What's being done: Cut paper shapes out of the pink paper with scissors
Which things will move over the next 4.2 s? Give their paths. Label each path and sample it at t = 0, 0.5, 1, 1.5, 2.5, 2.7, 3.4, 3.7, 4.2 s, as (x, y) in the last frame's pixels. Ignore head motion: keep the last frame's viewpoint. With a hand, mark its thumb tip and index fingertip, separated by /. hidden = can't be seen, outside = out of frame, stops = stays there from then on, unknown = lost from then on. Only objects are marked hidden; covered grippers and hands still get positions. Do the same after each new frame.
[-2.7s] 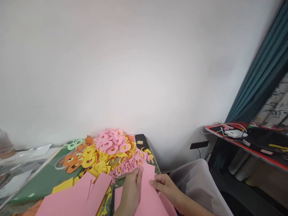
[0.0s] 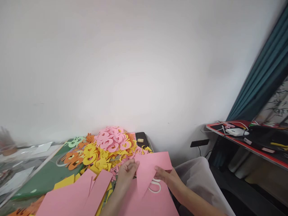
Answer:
small pink paper template: (150, 169) (150, 189) (151, 192) (152, 197) (140, 188) (140, 189) (131, 186) (128, 186) (131, 190)
beige pen: hidden hidden (124, 176) (124, 176) (124, 176) (124, 176) (124, 176) (128, 174) (156, 186)
left hand: (141, 163)/(138, 167) (145, 170)/(142, 177) (150, 176)/(147, 182) (153, 182)/(151, 184) (134, 165)/(135, 166) (134, 166)/(136, 164) (145, 208)/(146, 192) (143, 207)/(145, 195) (142, 210)/(147, 201)
right hand: (158, 167)/(153, 165) (154, 173)/(153, 176) (153, 180)/(153, 181) (152, 178)/(154, 181) (150, 186)/(151, 191) (148, 195)/(150, 192) (146, 177)/(142, 176) (143, 168)/(141, 169) (149, 181)/(153, 181)

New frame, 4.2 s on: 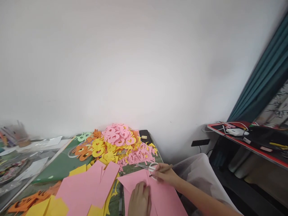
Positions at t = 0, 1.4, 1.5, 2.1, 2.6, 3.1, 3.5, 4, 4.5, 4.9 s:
beige pen: (161, 171) (158, 163) (159, 163) (159, 159) (158, 159) (166, 178) (162, 171) (156, 159) (160, 162) (168, 183)
left hand: (146, 197)/(150, 190) (151, 201)/(146, 179) (151, 200)/(146, 179) (150, 201)/(146, 179) (150, 201)/(146, 180) (154, 203)/(146, 177) (155, 205)/(147, 177) (155, 206)/(147, 177) (149, 196)/(147, 177) (148, 195)/(147, 177)
right hand: (153, 171)/(156, 172) (151, 172)/(152, 171) (151, 171)/(151, 170) (151, 168)/(152, 169) (150, 164)/(151, 164) (158, 189)/(158, 187) (155, 179)/(156, 178) (150, 165)/(151, 165) (153, 167)/(153, 168) (162, 195)/(162, 194)

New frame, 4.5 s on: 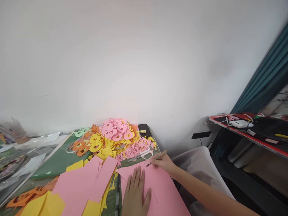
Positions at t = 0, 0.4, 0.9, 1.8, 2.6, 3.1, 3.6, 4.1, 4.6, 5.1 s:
beige pen: (157, 158) (164, 181) (163, 174) (167, 185) (166, 180) (166, 181) (159, 168) (158, 166) (153, 157) (152, 154)
left hand: (147, 190)/(145, 171) (146, 189)/(145, 171) (147, 189)/(145, 172) (151, 197)/(145, 172) (151, 197)/(145, 172) (150, 200)/(145, 172) (149, 202)/(144, 172) (149, 202)/(143, 171) (150, 204)/(143, 172) (150, 204)/(143, 172)
right hand: (150, 161)/(152, 162) (159, 189)/(160, 187) (157, 178)/(157, 178) (162, 192)/(163, 190) (160, 188)/(163, 186) (159, 187)/(162, 187) (153, 171)/(156, 173) (151, 168)/(155, 170) (147, 158)/(150, 160) (145, 154)/(148, 157)

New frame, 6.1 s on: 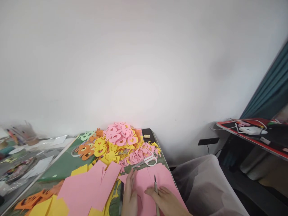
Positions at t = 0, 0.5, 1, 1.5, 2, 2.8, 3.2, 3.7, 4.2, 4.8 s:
small pink paper template: (143, 183) (148, 177) (147, 181) (146, 193) (143, 188) (143, 187) (143, 186) (141, 182) stops
beige pen: (157, 195) (162, 186) (168, 177) (168, 182) (166, 180) (164, 179) (164, 173) (161, 163) (162, 160) (164, 176)
left hand: (136, 187)/(133, 170) (143, 193)/(145, 177) (150, 197)/(155, 186) (142, 183)/(143, 174) (154, 203)/(150, 180) (153, 204)/(149, 180) (153, 205)/(150, 181) (154, 204)/(149, 180) stops

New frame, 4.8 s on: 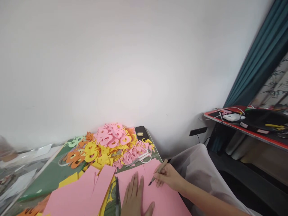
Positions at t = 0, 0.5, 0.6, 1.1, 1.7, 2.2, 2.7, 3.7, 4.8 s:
beige pen: (158, 172) (156, 165) (155, 164) (153, 159) (151, 154) (166, 188) (163, 183) (152, 159) (164, 185)
left hand: (149, 201)/(143, 177) (149, 201)/(144, 177) (149, 201)/(144, 177) (149, 202)/(144, 177) (150, 201)/(143, 177) (145, 197)/(143, 176) (146, 198)/(144, 177) unknown
right hand: (154, 174)/(155, 176) (152, 167)/(152, 168) (151, 166)/(152, 168) (149, 160)/(150, 162) (147, 154)/(148, 158) (161, 193)/(164, 193) (158, 186)/(160, 187) (148, 160)/(150, 162) (157, 187)/(162, 188)

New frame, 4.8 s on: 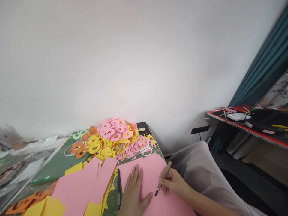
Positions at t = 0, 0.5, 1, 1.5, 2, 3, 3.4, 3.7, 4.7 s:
small pink paper template: (136, 174) (137, 173) (136, 174) (136, 174) (143, 179) hidden hidden hidden hidden
large pink paper sheet: (153, 186) (153, 186) (153, 186) (153, 186) (153, 186) (150, 176) (151, 179) stops
beige pen: (163, 178) (161, 173) (155, 160) (152, 152) (154, 168) (166, 161) (164, 158) (164, 159) (170, 170)
left hand: (147, 192)/(142, 169) (146, 192)/(142, 169) (146, 194)/(141, 170) (147, 194)/(141, 170) (134, 176)/(133, 166) (143, 181)/(144, 178) (140, 172)/(147, 163) (140, 171)/(147, 162) (142, 183)/(148, 168)
right hand: (157, 179)/(161, 181) (156, 174)/(159, 174) (151, 161)/(153, 163) (149, 151)/(149, 153) (153, 171)/(151, 170) (163, 169)/(164, 168) (161, 165)/(166, 169) (161, 166)/(165, 171) (168, 179)/(173, 182)

